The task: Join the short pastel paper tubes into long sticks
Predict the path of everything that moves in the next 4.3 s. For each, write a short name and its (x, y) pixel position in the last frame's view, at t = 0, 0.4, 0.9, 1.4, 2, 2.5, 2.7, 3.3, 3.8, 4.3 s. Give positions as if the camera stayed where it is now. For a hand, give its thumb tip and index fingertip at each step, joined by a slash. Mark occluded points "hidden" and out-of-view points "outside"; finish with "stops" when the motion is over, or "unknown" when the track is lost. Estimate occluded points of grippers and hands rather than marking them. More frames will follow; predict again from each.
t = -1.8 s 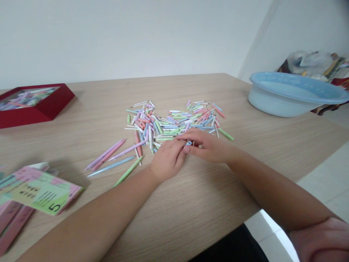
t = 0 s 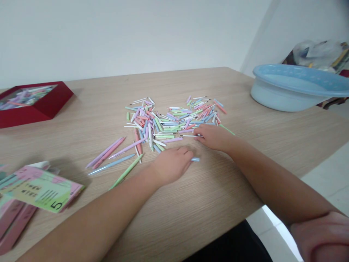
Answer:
light blue pen barrel: (195, 159) (182, 144) (183, 141) (186, 140) (189, 152) (186, 147) stops
left hand: (191, 162)/(189, 161) (177, 146)/(182, 140) (181, 146)/(179, 125) (183, 147)/(185, 138) (186, 155)/(183, 153) (183, 150)/(180, 148) (182, 150)/(180, 149) stops
right hand: (196, 137)/(196, 137) (194, 139)/(191, 135) (185, 143)/(180, 142) (186, 140)/(186, 143) (175, 119)/(173, 119) (177, 122)/(175, 122) (176, 123)/(175, 124) (172, 123)/(171, 125) (179, 125)/(178, 127) (177, 116)/(176, 116)

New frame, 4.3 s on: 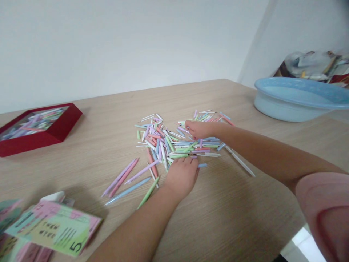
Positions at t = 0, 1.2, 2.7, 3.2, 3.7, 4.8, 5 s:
light blue pen barrel: (202, 166) (204, 166) (193, 153) (203, 167) (196, 161) (199, 165) (207, 173)
left hand: (197, 169)/(196, 166) (197, 171)/(197, 168) (196, 158)/(195, 152) (203, 169)/(206, 159) (195, 162)/(199, 155) (200, 166)/(204, 161) (205, 172)/(209, 167)
right hand: (189, 132)/(187, 133) (170, 126)/(169, 126) (203, 145)/(207, 152) (205, 161)/(204, 168) (209, 159)/(206, 162) (213, 152)/(215, 147) (218, 145)/(220, 141)

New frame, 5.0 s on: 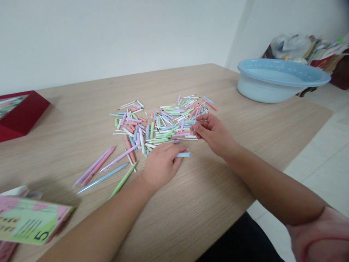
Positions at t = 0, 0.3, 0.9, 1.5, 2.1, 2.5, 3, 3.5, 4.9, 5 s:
light blue pen barrel: (183, 155) (175, 149) (176, 151) (178, 152) (180, 155) (177, 148) (175, 148) (182, 154) (176, 146) (176, 147)
left hand: (181, 154)/(185, 149) (176, 149)/(180, 145) (176, 151)/(181, 146) (178, 152)/(183, 147) (179, 154)/(185, 150) (182, 150)/(184, 146) (182, 150)/(184, 150) (184, 155)/(187, 152) (179, 150)/(178, 146) (178, 150)/(178, 146)
right hand: (192, 126)/(196, 122) (188, 141)/(188, 139) (187, 147)/(188, 146) (189, 149)/(189, 148) (186, 153)/(184, 151) (185, 150)/(188, 147) (190, 151)/(186, 148) (190, 160)/(190, 155) (190, 144)/(187, 147) (190, 145)/(186, 148)

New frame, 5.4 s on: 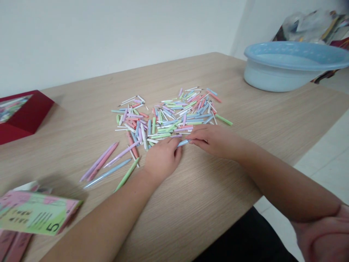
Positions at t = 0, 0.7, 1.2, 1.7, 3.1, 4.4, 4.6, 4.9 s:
light blue pen barrel: (183, 143) (177, 141) (177, 142) (173, 142) (219, 196) (234, 217) (235, 219) (237, 221)
long green pen: (128, 173) (128, 173) (128, 173) (128, 173) (128, 173) (128, 173) (127, 182) (126, 175)
left hand: (180, 147)/(181, 142) (182, 143)/(184, 141) (182, 143)/(182, 138) (180, 142)/(181, 137) (212, 192)/(213, 184) (223, 216)/(233, 210) (227, 223)/(234, 216) (225, 227)/(235, 216)
right hand: (191, 142)/(182, 142) (204, 124)/(201, 122) (220, 134)/(225, 136) (221, 126)/(221, 128) (176, 120)/(173, 118) (158, 152)/(168, 148) (139, 157)/(144, 154) (136, 158)/(136, 159)

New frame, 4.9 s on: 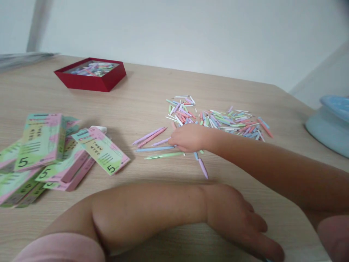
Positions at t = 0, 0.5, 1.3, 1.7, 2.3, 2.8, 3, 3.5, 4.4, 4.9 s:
light blue pen barrel: outside outside (275, 261) (267, 218) (236, 162) (231, 157) (232, 156) (233, 156) (227, 147) (220, 144)
thin white pen refill: hidden hidden hidden (240, 143) (250, 153) (257, 160) (258, 160) (260, 159) (250, 151) (243, 146)
short blue pen tube: hidden hidden hidden (246, 140) (249, 164) (262, 134) (230, 122) (223, 123) (268, 138) (281, 146)
long green pen: (164, 156) (152, 151) stops
left hand: (255, 260)/(269, 257) (260, 254)/(269, 248) (258, 247)/(265, 239) (257, 219)/(260, 212) (234, 165)/(241, 158) (236, 158)/(232, 163) (236, 158)/(233, 163) (236, 159)/(237, 162) (235, 150)/(234, 154) (228, 146)/(220, 153)
right hand: (179, 147)/(176, 147) (182, 140)/(182, 145) (187, 146)/(184, 144) (238, 140)/(236, 146) (245, 167)/(235, 162) (250, 131)/(246, 133) (226, 126)/(224, 126) (222, 128)/(220, 127) (256, 138)/(258, 142) (266, 145)/(260, 146)

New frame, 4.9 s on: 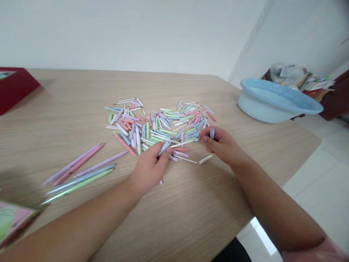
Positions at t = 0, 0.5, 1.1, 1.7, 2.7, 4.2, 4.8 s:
short blue pen tube: (212, 134) (211, 136) (213, 137) (215, 137) (202, 149) (213, 172) (212, 154)
short white pen tube: (206, 159) (206, 159) (206, 159) (206, 159) (206, 159) hidden (199, 144)
left hand: (171, 149)/(167, 157) (170, 148)/(167, 158) (170, 148)/(167, 157) (170, 148)/(166, 158) (174, 152)/(174, 157) (172, 149)/(172, 155) (171, 147)/(168, 157)
right hand: (201, 137)/(200, 138) (198, 139)/(197, 139) (198, 139)/(197, 137) (199, 138)/(197, 137) (188, 152)/(184, 150) (205, 173)/(210, 176) (203, 149)/(202, 147)

